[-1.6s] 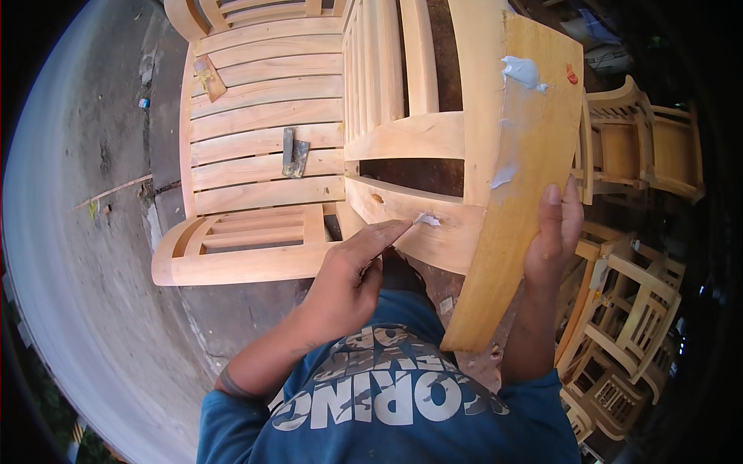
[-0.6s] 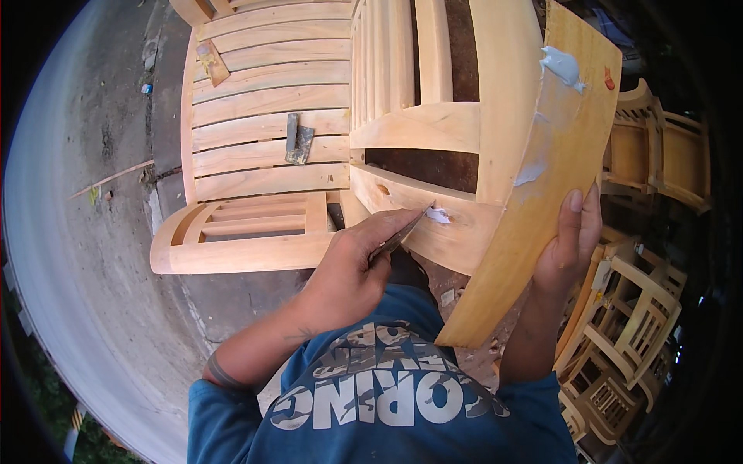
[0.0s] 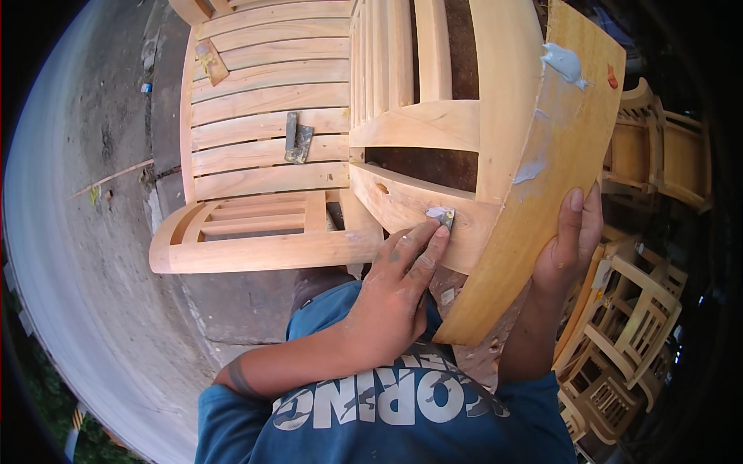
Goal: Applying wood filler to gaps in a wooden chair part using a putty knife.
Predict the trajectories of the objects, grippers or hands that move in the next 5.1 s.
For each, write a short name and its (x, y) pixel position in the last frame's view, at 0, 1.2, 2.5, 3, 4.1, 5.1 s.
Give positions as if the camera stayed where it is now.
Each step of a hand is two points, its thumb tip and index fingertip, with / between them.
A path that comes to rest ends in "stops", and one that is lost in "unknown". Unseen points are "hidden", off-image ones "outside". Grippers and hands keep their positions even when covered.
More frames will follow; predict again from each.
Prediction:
stained square metal putty scraper: (432, 224) (416, 226) (422, 247) (347, 238) (384, 231) (395, 239)
plywood palette board with filler: (551, 174) (552, 179) (551, 173) (552, 176) (549, 199) (553, 201)
left hand: (405, 288)/(451, 227) (383, 268)/(424, 221) (403, 274)/(444, 223) (328, 259)/(346, 183) (373, 248)/(403, 202) (384, 251)/(417, 196)
right hand: (582, 191)/(565, 153) (579, 196)/(566, 157) (581, 192)/(566, 154) (583, 194)/(566, 159) (585, 193)/(565, 171) (586, 203)/(567, 177)

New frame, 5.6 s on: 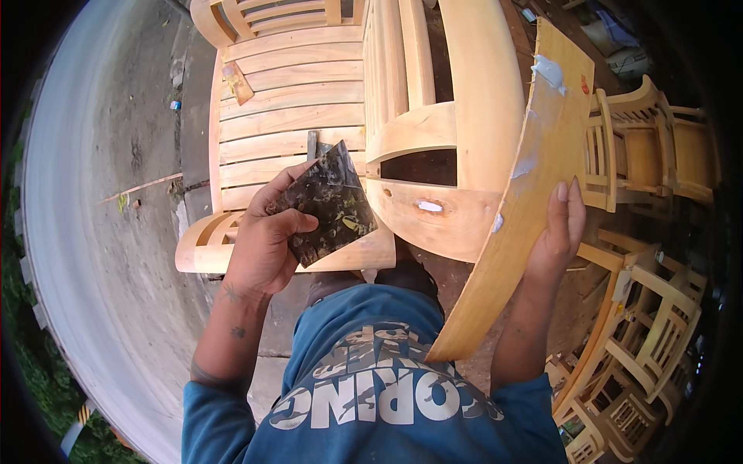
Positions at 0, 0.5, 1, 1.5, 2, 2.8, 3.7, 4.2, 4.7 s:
stained square metal putty scraper: (325, 209) (397, 216) (386, 235) (367, 241) (410, 219) (417, 224) (412, 223) (371, 233) (415, 208)
plywood palette board with filler: (534, 186) (488, 192) (474, 198) (516, 181) (526, 174) (533, 174) (540, 178) (534, 173) (476, 186)
left hand: (315, 227)/(330, 167) (399, 267)/(420, 253) (370, 297)/(412, 259) (350, 273)/(384, 227) (381, 265)/(415, 213) (419, 280)/(430, 219) (417, 268)/(423, 222) (362, 266)/(375, 211) (405, 276)/(438, 255)
right hand: (565, 185)/(549, 165) (528, 167)/(500, 158) (513, 180)/(496, 174) (547, 172)/(529, 170) (553, 179)/(537, 155) (558, 178)/(546, 153) (568, 184)/(558, 154) (561, 181)/(546, 157) (521, 146)/(491, 139)

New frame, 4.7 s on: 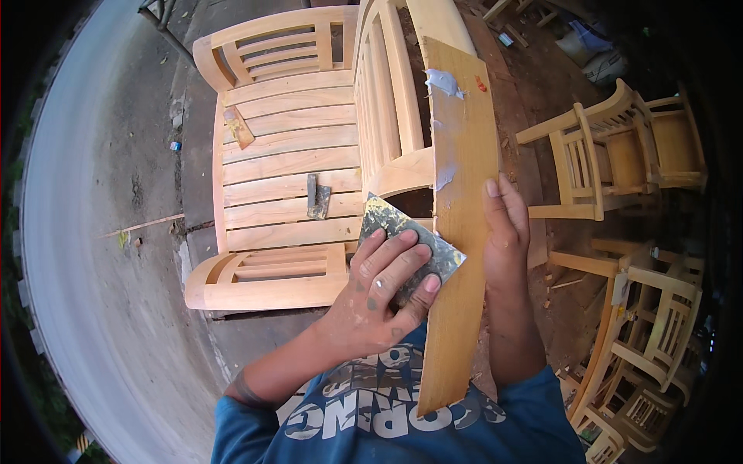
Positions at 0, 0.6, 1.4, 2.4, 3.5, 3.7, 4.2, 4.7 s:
stained square metal putty scraper: (412, 238) (377, 251) (391, 267) (399, 270) (409, 268) (411, 270) (394, 279) (374, 286)
plywood palette board with filler: (461, 215) (442, 205) (501, 198) (501, 188) (500, 188) (501, 188) (501, 188) (506, 195)
left hand: (408, 296)/(433, 273) (360, 311)/(398, 264) (381, 290)/(399, 246) (393, 294)/(407, 245) (393, 305)/(410, 245) (396, 306)/(414, 247) (388, 312)/(396, 248) (354, 302)/(375, 260)
right hand: (494, 177)/(470, 174) (471, 212)/(463, 199) (527, 201)/(511, 189) (526, 209)/(517, 186) (526, 212)/(514, 190) (526, 209)/(515, 193) (525, 211)/(514, 189) (531, 209)/(521, 188)

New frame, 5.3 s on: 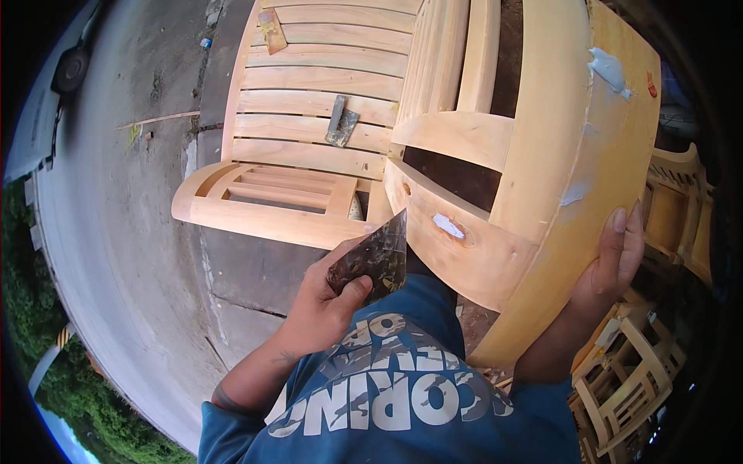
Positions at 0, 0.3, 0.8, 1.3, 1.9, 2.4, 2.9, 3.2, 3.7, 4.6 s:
stained square metal putty scraper: (374, 262) (388, 264) (422, 267) (425, 266) (433, 271) (442, 281) (446, 283) (443, 281) (456, 283) (399, 281)
plywood palette board with filler: (592, 195) (579, 159) (572, 141) stops
left hand: (367, 283)/(383, 240) (379, 286)/(396, 236) (408, 310)/(425, 244) (409, 306)/(427, 245) (417, 311)/(437, 245) (421, 316)/(448, 245) (423, 324)/(450, 248) (423, 320)/(448, 245) (431, 328)/(461, 247) (401, 309)/(401, 253)
right hand: (623, 210)/(606, 174) (616, 163)/(589, 136) (615, 158)/(583, 126) (617, 164)/(584, 124) (616, 164)/(587, 123) (616, 160)/(584, 125) (616, 163)/(584, 128) (613, 161)/(582, 124) (616, 165)/(585, 123) (617, 158)/(583, 124)

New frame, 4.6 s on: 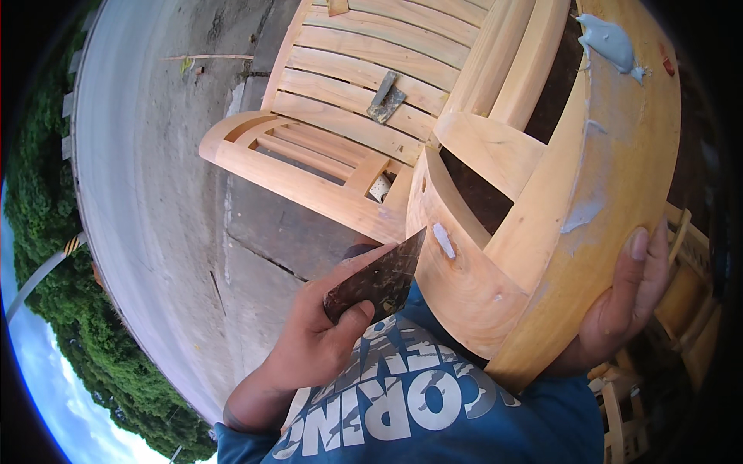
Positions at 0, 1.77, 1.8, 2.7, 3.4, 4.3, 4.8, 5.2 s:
stained square metal putty scraper: (378, 281) (370, 315) (361, 310) (418, 278) (425, 292) (419, 299) (386, 259) (391, 260)
plywood palette board with filler: (606, 195) (511, 191) (525, 179) (566, 172) (569, 168) (569, 167) (572, 165) (570, 157)
left hand: (370, 309)/(390, 253) (369, 345)/(415, 312) (365, 341)/(407, 304) (387, 305)/(435, 252) (391, 319)/(443, 265) (382, 323)/(436, 271) (368, 288)/(402, 232) (373, 290)/(412, 234)
right hand: (654, 235)/(629, 179) (568, 176)/(543, 146) (579, 163)/(553, 135) (629, 140)/(583, 105) (632, 141)/(583, 106) (635, 141)/(586, 105) (632, 140)/(584, 107) (631, 148)/(582, 108)

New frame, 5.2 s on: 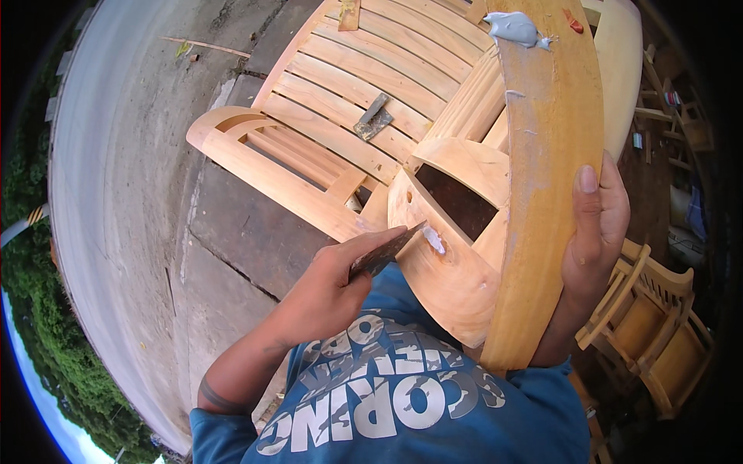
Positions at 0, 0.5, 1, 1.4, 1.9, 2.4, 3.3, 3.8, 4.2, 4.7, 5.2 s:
stained square metal putty scraper: (382, 254) (351, 239) (390, 208) (406, 272) (405, 288) (407, 295) (408, 285) (411, 293) (369, 286) (303, 252) (340, 237)
plywood palette board with filler: (546, 174) (550, 172) (561, 165) (548, 158) (549, 164) (549, 164) (549, 163) (548, 163) (549, 164) (570, 173) (605, 164)
left hand: (362, 281)/(403, 232) (335, 277)/(361, 220) (385, 249)/(428, 217) (361, 309)/(421, 258) (364, 318)/(425, 264) (371, 324)/(428, 270) (369, 317)/(429, 259) (370, 326)/(433, 268) (342, 321)/(392, 260) (290, 282)/(301, 240) (321, 255)/(347, 227)
right hand: (592, 168)/(558, 141) (598, 152)/(563, 134) (592, 129)/(556, 111) (592, 115)/(557, 94) (594, 120)/(559, 98) (593, 120)/(557, 99) (595, 120)/(558, 99) (592, 120)/(555, 98) (595, 119)/(559, 97) (600, 129)/(562, 102) (612, 119)/(591, 103)

